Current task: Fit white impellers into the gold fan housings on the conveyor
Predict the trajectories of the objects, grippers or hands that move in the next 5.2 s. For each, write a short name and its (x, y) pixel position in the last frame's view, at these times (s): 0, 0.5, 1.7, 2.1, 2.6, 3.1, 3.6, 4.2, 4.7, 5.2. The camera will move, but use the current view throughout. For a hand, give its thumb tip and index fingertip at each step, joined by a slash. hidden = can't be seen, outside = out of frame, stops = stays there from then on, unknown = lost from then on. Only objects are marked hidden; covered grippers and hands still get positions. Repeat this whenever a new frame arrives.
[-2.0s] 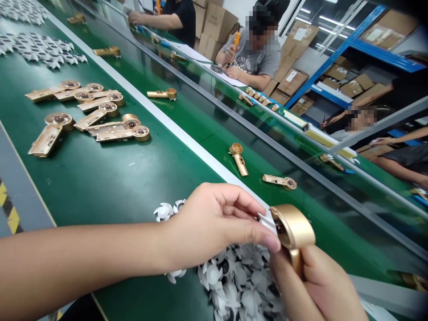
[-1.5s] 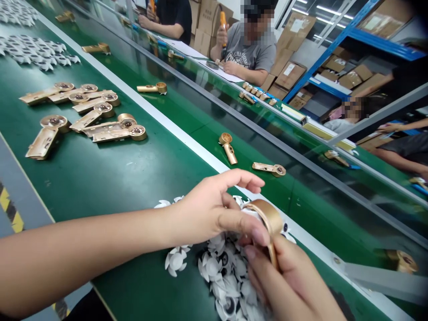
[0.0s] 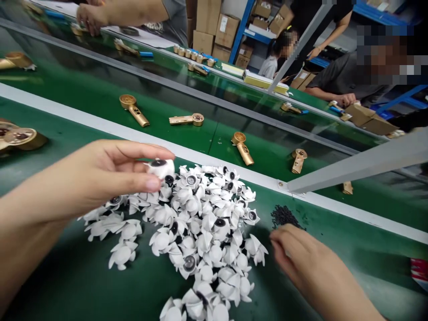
gold fan housing: (187, 119) (187, 119) (144, 106) (148, 120) (167, 193) (184, 160) (192, 144) (174, 121) stops
white impeller: (160, 169) (186, 210) (144, 146) (115, 132) (158, 187) (158, 201) hidden hidden hidden hidden
white impeller: hidden hidden hidden hidden hidden hidden hidden (118, 192) (138, 171) (148, 166)
left hand: (167, 181)/(172, 158) (188, 241)/(189, 198) (140, 161)/(157, 141) (95, 172)/(135, 129) (163, 219)/(166, 176) (145, 253)/(175, 181) (112, 186)/(135, 142) (120, 194)/(116, 193) (151, 170)/(146, 164) (154, 173)/(150, 156)
right hand: (277, 244)/(271, 243) (198, 205)/(191, 213) (145, 102)/(148, 95) unknown

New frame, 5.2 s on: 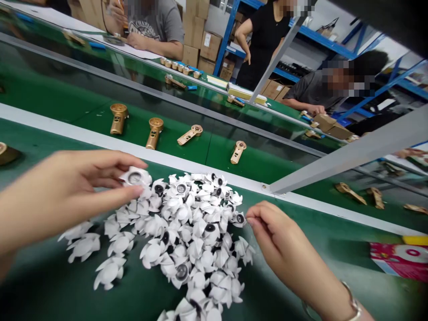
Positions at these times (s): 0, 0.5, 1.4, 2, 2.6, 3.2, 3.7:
gold fan housing: (190, 135) (190, 135) (190, 135) (190, 135) (132, 112) (129, 170) (144, 182)
white impeller: (136, 179) (176, 236) (175, 239) (157, 204) (124, 173) (133, 178) (119, 183)
left hand: (143, 186)/(138, 169) (186, 282)/(181, 235) (188, 278)/(182, 242) (164, 226)/(164, 201) (134, 196)/(138, 153) (148, 197)/(132, 155) (141, 201)/(117, 173)
right hand: (251, 218)/(248, 229) (188, 221)/(184, 233) (190, 238)/(186, 247) (255, 190)/(255, 193) (134, 107)/(140, 116) (150, 185)/(147, 175) (156, 197)/(148, 180)

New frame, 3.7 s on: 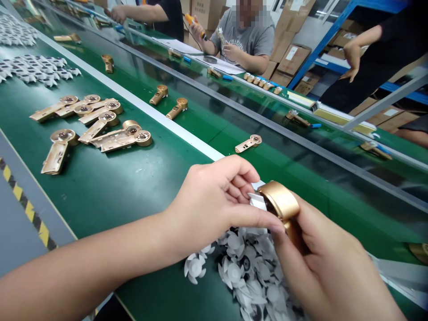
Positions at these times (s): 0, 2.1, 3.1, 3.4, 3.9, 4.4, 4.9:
gold fan housing: (284, 210) (276, 134) stops
gold fan housing: (248, 143) (248, 143) (248, 143) (186, 105) (204, 111) (347, 230) (424, 285)
white impeller: hidden (213, 202) (256, 235) (187, 134) (171, 117) hidden hidden
left hand: (291, 235)/(255, 191) (217, 212)/(217, 190) (272, 255)/(272, 223) (200, 147)/(196, 128) (180, 123)/(182, 109) unknown
right hand: (271, 222)/(261, 201) (352, 255)/(350, 266) (274, 240)/(253, 214) (196, 102)/(206, 104) (192, 109)/(194, 122) (362, 263)/(328, 249) unknown

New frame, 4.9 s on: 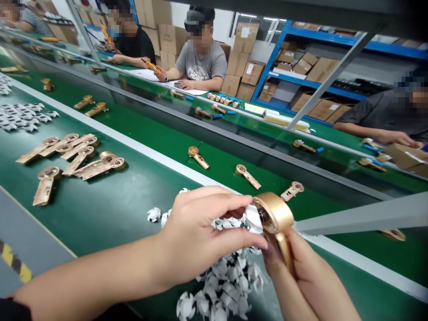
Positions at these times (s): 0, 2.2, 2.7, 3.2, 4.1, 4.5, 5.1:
gold fan housing: (277, 225) (223, 165) stops
gold fan housing: (248, 177) (248, 177) (248, 177) (248, 177) (221, 200) (219, 200) (214, 201)
white impeller: hidden (181, 202) (213, 223) (190, 184) (193, 188) (193, 191) (189, 195)
left hand: (267, 242)/(258, 210) (188, 210)/(189, 199) (216, 238)/(217, 215) (195, 193)/(190, 181) (195, 196)/(193, 187) (193, 201)/(189, 196) (190, 202)/(184, 192)
right hand: (262, 246)/(259, 241) (291, 285)/(280, 281) (223, 228)/(220, 230) (205, 179)/(199, 178) (211, 202)/(215, 187) (210, 208)/(209, 189) (206, 214)/(207, 197)

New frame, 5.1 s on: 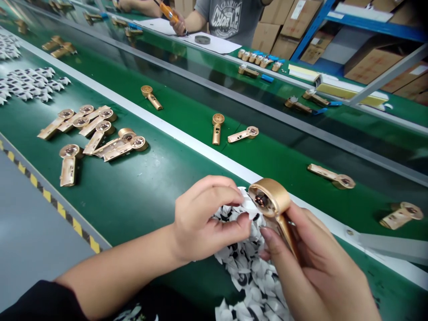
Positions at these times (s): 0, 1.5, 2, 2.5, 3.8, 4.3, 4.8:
gold fan housing: (276, 210) (219, 138) stops
gold fan housing: (243, 135) (243, 135) (243, 135) (243, 135) (243, 135) (157, 92) (240, 153)
white impeller: hidden (200, 212) (204, 204) (210, 192) (192, 146) (180, 143) (172, 143)
left hand: (245, 212)/(245, 204) (198, 223)/(206, 205) unknown
right hand: (269, 231)/(265, 204) (291, 165)/(294, 145) (357, 318)/(349, 313) (348, 296)/(350, 314) (205, 131)/(203, 122) (165, 95)/(166, 88) (240, 150)/(240, 124)

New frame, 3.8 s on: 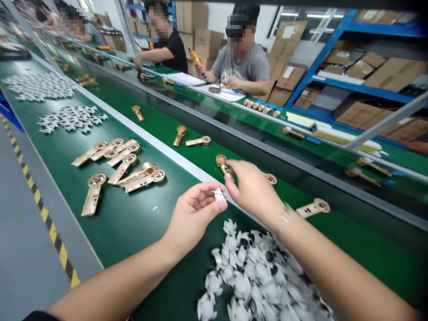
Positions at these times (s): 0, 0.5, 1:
gold fan housing: (199, 141) (202, 145) (275, 207)
white impeller: (219, 194) (210, 191) (211, 199)
left hand: (230, 206)/(225, 192) (220, 202)/(215, 185) (217, 211)/(214, 190)
right hand: (225, 175)/(223, 166) (190, 139)/(192, 133) (269, 213)/(265, 185)

